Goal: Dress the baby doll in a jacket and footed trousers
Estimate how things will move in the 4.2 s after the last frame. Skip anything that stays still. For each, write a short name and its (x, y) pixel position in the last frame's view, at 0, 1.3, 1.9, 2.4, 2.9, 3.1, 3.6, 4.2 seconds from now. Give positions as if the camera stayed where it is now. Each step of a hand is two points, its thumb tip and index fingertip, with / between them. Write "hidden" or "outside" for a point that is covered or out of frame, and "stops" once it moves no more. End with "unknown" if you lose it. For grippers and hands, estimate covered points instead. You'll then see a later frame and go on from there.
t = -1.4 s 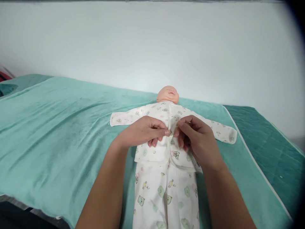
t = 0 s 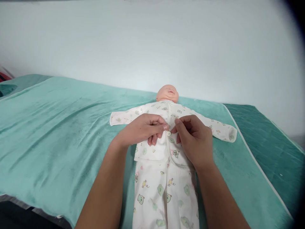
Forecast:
left hand: (170, 126)/(166, 134) (135, 94)/(137, 117) (133, 95)/(128, 117) (132, 97)/(124, 115) (115, 123)/(110, 118) (114, 126)/(112, 115) (106, 120)/(111, 114) (107, 126)/(110, 118)
right hand: (176, 121)/(177, 127) (225, 112)/(210, 140) (225, 111)/(214, 141) (235, 111)/(221, 137) (236, 130)/(237, 139) (232, 133)/(239, 136) (229, 134)/(234, 129) unknown

